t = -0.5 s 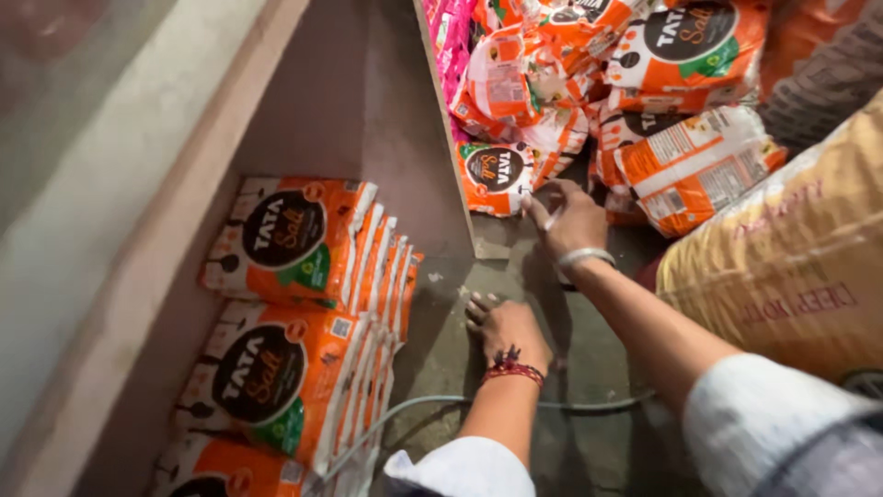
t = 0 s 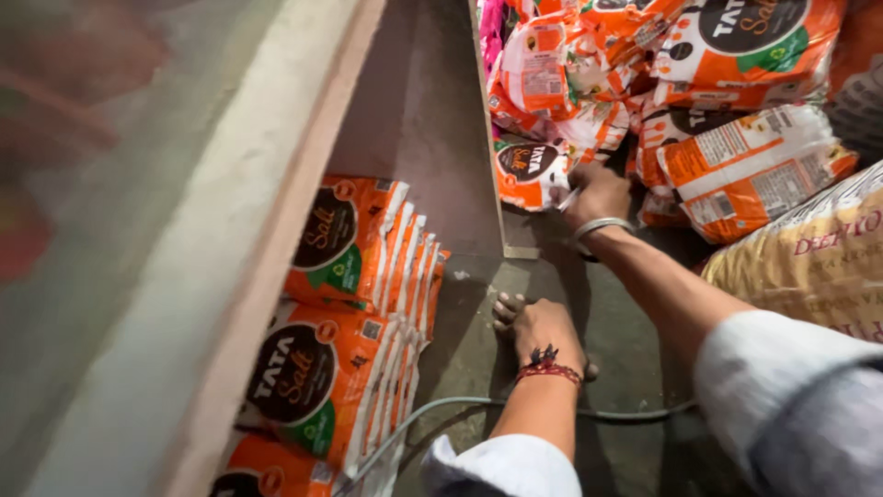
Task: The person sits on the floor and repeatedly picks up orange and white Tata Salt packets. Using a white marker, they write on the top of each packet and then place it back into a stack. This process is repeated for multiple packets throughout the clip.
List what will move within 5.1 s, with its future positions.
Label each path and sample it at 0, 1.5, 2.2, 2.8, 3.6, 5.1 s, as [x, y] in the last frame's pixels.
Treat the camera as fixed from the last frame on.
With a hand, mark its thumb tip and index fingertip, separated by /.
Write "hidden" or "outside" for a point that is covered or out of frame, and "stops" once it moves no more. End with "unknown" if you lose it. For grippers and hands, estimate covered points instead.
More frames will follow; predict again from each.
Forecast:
orange and white Tata Salt packet: [531, 173] outside outside outside outside outside
white marker pen: [567, 202] outside outside outside outside outside
left hand: [578, 371]/[537, 323] outside outside outside outside outside
right hand: [555, 192]/[570, 183] outside/[567, 493] outside outside outside outside

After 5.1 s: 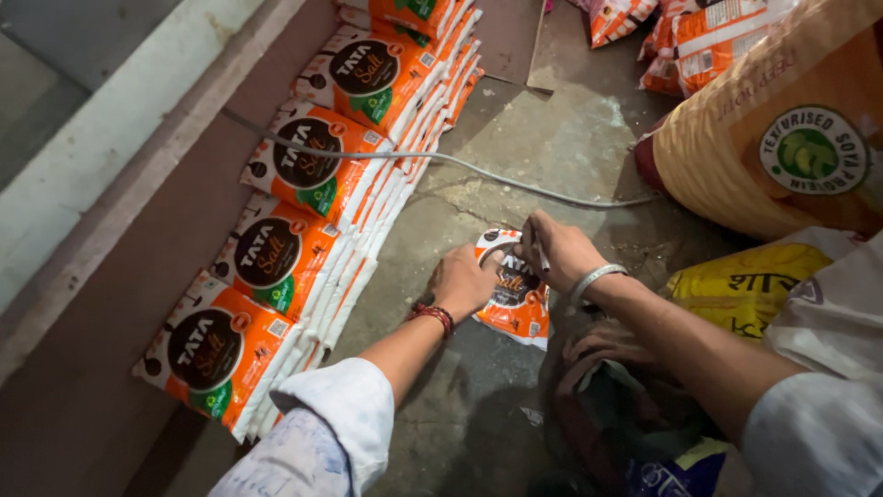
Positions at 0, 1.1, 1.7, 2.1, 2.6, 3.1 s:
orange and white Tata Salt packet: [512, 287] [509, 294] [500, 303] [484, 296] stops
white marker pen: [538, 248] [538, 252] [528, 257] [523, 269] stops
left hand: [504, 259]/[479, 257] [494, 281]/[479, 280] [493, 270]/[484, 273] [458, 250]/[452, 267] [428, 244]/[433, 248] [452, 244]/[441, 243]
right hand: [516, 248]/[532, 239] [513, 253]/[533, 234] [501, 262]/[511, 238] [496, 275]/[519, 250] [508, 275]/[524, 254] [501, 265]/[508, 244]

